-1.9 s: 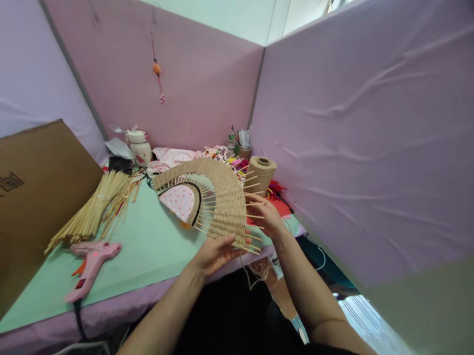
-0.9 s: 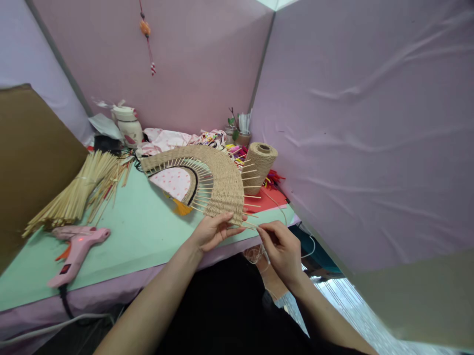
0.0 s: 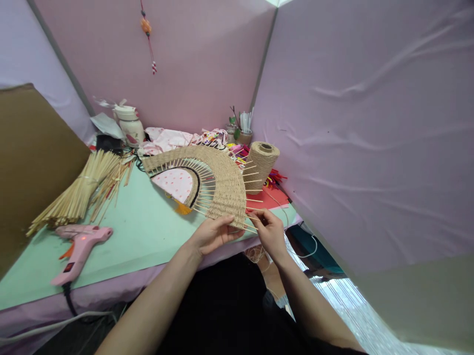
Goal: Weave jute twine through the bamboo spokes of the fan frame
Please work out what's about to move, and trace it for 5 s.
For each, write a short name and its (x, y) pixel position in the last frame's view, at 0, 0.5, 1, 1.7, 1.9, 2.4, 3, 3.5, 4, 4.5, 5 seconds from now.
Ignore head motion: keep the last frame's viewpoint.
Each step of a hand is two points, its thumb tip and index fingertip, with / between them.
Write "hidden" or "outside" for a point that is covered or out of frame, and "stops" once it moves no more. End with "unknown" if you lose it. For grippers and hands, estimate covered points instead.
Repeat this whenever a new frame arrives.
woven bamboo fan frame: (207, 180) (206, 180) (206, 180) (206, 182) (206, 183) (206, 182) (205, 183) (205, 182) (203, 185) (202, 187) (202, 190)
jute twine strand: (250, 215) (261, 220) (264, 223) (250, 209) (250, 207) (259, 203) (246, 199) (247, 201) (257, 196) (254, 189) (242, 193)
left hand: (235, 218)/(239, 211) (234, 219)/(237, 213) (235, 219)/(237, 214) (233, 219)/(238, 213) (234, 220)/(239, 214) (233, 220)/(236, 215) (233, 220)/(238, 208) (228, 217)/(237, 203) (230, 218)/(237, 206) (228, 221)/(236, 208) (223, 227)/(234, 206)
right hand: (251, 215)/(250, 217) (266, 220)/(264, 223) (268, 224)/(268, 229) (253, 208)/(253, 212) (247, 204)/(248, 210) (264, 203)/(262, 206) (244, 196)/(244, 201) (245, 200)/(248, 206) (262, 194)/(260, 197) (255, 187)/(254, 191) (239, 190)/(239, 193)

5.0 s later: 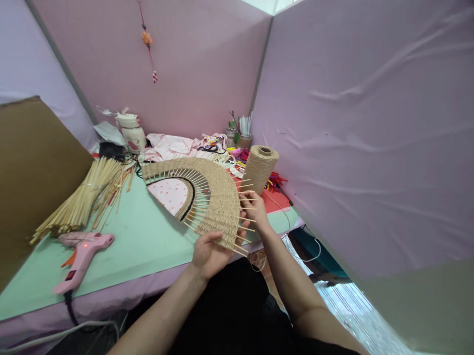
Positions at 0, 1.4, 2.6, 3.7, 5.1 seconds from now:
woven bamboo fan frame: (202, 195) (192, 201) (189, 191) (201, 198) (198, 195)
jute twine strand: (243, 197) (245, 192) (221, 173) (217, 170) (209, 152)
left hand: (224, 232)/(235, 210) (200, 246)/(220, 222) (218, 236)/(222, 238) (220, 183)/(216, 167) (214, 184)/(209, 166)
right hand: (240, 194)/(240, 197) (247, 189)/(248, 193) (225, 166)/(228, 172) (215, 168)/(222, 170) (205, 151)/(208, 150)

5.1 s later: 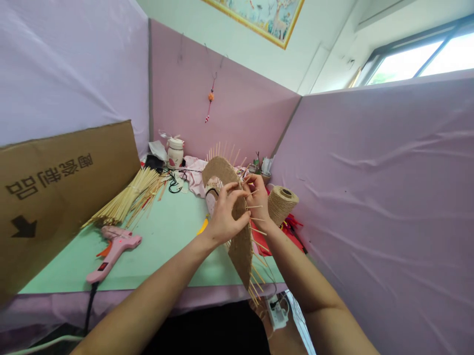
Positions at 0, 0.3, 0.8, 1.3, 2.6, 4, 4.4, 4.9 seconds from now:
jute twine strand: (246, 184) (249, 183) (251, 171) (249, 168) (241, 177) (238, 151) (237, 164) (234, 167)
left hand: (246, 212)/(246, 196) (248, 211)/(246, 199) (249, 212)/(247, 199) (249, 214)/(248, 199) (235, 195)/(242, 182) (235, 198)/(243, 186) (235, 198)/(243, 187) (227, 174)/(230, 166)
right hand: (243, 183)/(245, 182) (249, 182)/(252, 177) (253, 172)/(254, 168) (251, 167)/(249, 158) (236, 173)/(238, 178) (237, 144)/(240, 146) (235, 161)/(235, 164) (226, 165)/(230, 168)

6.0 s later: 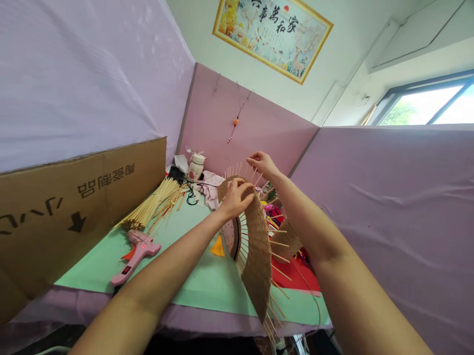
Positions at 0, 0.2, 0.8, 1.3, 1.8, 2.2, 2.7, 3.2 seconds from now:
woven bamboo fan frame: (247, 237) (247, 239) (248, 235) (250, 233) (249, 219) (249, 214) stops
jute twine strand: (249, 164) (254, 168) (256, 184) (250, 179) (246, 164) (245, 153) (243, 154) (241, 166)
left hand: (251, 195)/(254, 187) (253, 197)/(256, 188) (255, 196)/(257, 189) (244, 182)/(246, 177) (243, 181)/(247, 180) (245, 185)/(250, 181) (245, 186)/(250, 181) (249, 188)/(250, 182)
right hand: (246, 159)/(251, 159) (253, 159)/(255, 163) (253, 178)/(251, 186) (247, 178)/(249, 184) (247, 172)/(248, 175) (247, 159)/(248, 163) (246, 159)/(247, 162) (238, 175)/(241, 178)

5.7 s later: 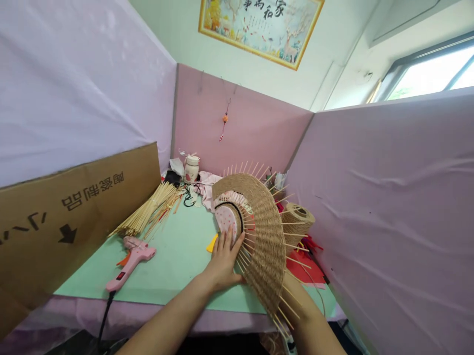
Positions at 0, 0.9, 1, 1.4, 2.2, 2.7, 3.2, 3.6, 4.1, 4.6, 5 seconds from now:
woven bamboo fan frame: (253, 223) (297, 215) (292, 203) (267, 190) (239, 176) (230, 184) (234, 183) stops
jute twine strand: (320, 296) (320, 296) (320, 296) (264, 160) (283, 228) (279, 251) (279, 218) (290, 209) (286, 211) (288, 211) (286, 205)
left hand: (242, 275)/(242, 233) (257, 239)/(265, 211) (258, 225)/(263, 199) unknown

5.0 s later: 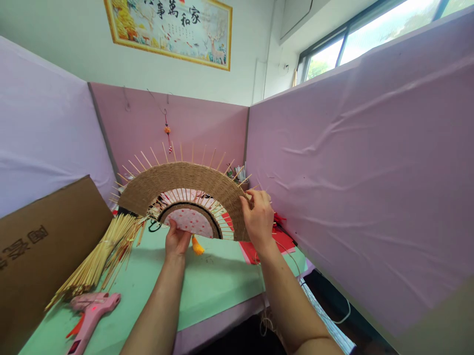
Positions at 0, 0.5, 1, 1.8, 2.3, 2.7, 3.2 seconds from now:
jute twine strand: (247, 196) (247, 196) (254, 201) (274, 204) (274, 212) (276, 216) (273, 222)
right hand: (245, 197)/(245, 194) (247, 197)/(248, 196) (257, 204)/(254, 205) (277, 205)/(277, 202) (276, 209)/(273, 211) (280, 215)/(274, 216) (277, 223)/(273, 224)

